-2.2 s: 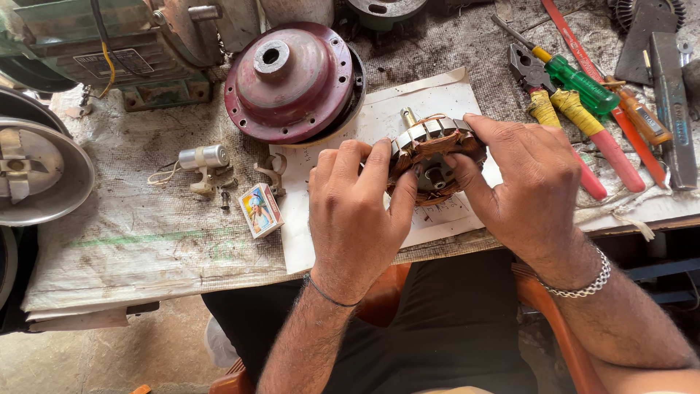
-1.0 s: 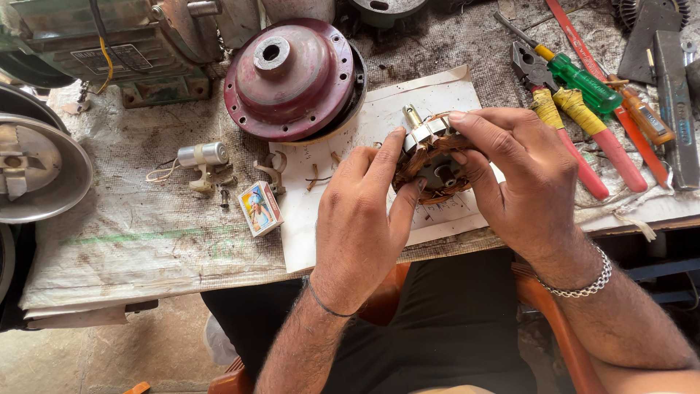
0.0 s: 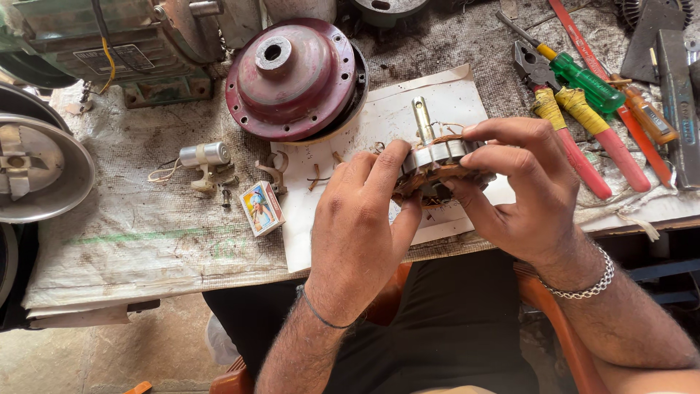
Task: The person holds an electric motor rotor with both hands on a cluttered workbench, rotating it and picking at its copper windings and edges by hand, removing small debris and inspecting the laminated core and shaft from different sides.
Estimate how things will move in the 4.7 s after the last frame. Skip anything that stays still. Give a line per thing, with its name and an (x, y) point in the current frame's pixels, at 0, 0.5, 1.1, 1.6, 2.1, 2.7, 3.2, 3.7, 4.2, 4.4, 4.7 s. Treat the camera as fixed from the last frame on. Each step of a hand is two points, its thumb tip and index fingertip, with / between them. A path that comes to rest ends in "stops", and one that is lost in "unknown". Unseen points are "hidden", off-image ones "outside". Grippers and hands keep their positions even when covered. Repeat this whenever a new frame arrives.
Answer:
left hand: (411, 203)/(403, 143) (414, 210)/(408, 150) (415, 212)/(407, 152) (424, 210)/(404, 157) (417, 203)/(404, 160) (424, 209)/(405, 177) (426, 201)/(409, 169) (431, 198)/(414, 163) (436, 202)/(423, 161) stops
right hand: (445, 175)/(469, 155) (451, 177)/(475, 166) (449, 179)/(471, 166) (466, 165)/(483, 149) (472, 176)/(490, 152) (474, 176)/(489, 154) (469, 176)/(490, 158) (449, 185)/(457, 172) (435, 200)/(467, 174) (435, 201)/(466, 175) (434, 202)/(454, 181)

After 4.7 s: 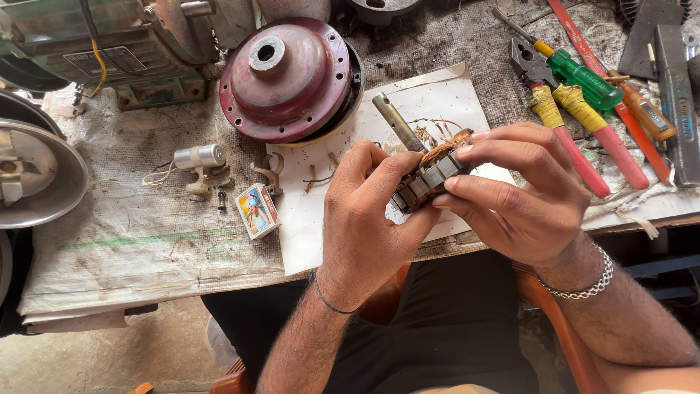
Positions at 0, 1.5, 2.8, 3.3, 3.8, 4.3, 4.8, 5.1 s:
left hand: (431, 202)/(418, 160) (430, 196)/(415, 152) (431, 200)/(418, 152) (433, 217)/(422, 174) (433, 214)/(422, 170) (434, 214)/(423, 171) (438, 209)/(419, 157) (429, 197)/(407, 161)
right hand: (432, 201)/(452, 180) (433, 190)/(446, 177) (430, 195)/(466, 167) (427, 206)/(488, 163) (428, 206)/(483, 162) (428, 207)/(482, 160) (430, 199)/(485, 154) (442, 182)/(489, 142)

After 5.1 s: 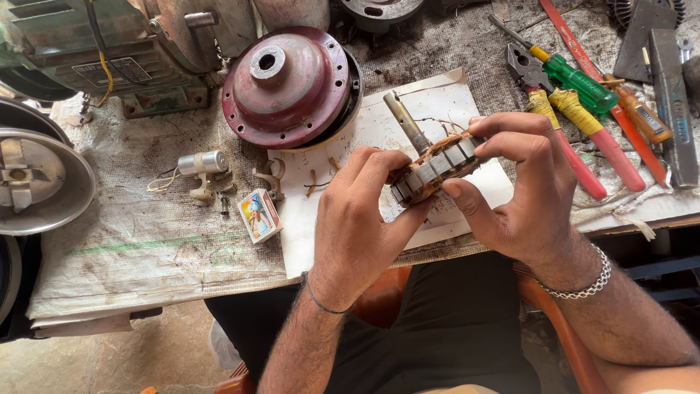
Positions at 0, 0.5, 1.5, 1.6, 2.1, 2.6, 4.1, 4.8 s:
motor rotor with copper windings and steel shaft: (435, 167) (429, 183) (432, 183) (432, 183) (436, 179) stops
left hand: (428, 200)/(406, 165) (430, 207)/(415, 168) (438, 214)/(418, 155) (440, 214)/(418, 159) (435, 213)/(428, 153) (447, 219)/(430, 153) (444, 224)/(427, 158) (442, 224)/(428, 157)
right hand: (441, 186)/(487, 146) (455, 183)/(465, 179) (466, 189)/(457, 185) (466, 188)/(458, 183) (470, 191)/(452, 186) (477, 175)/(475, 166) (470, 188)/(460, 185) (470, 190)/(461, 186)

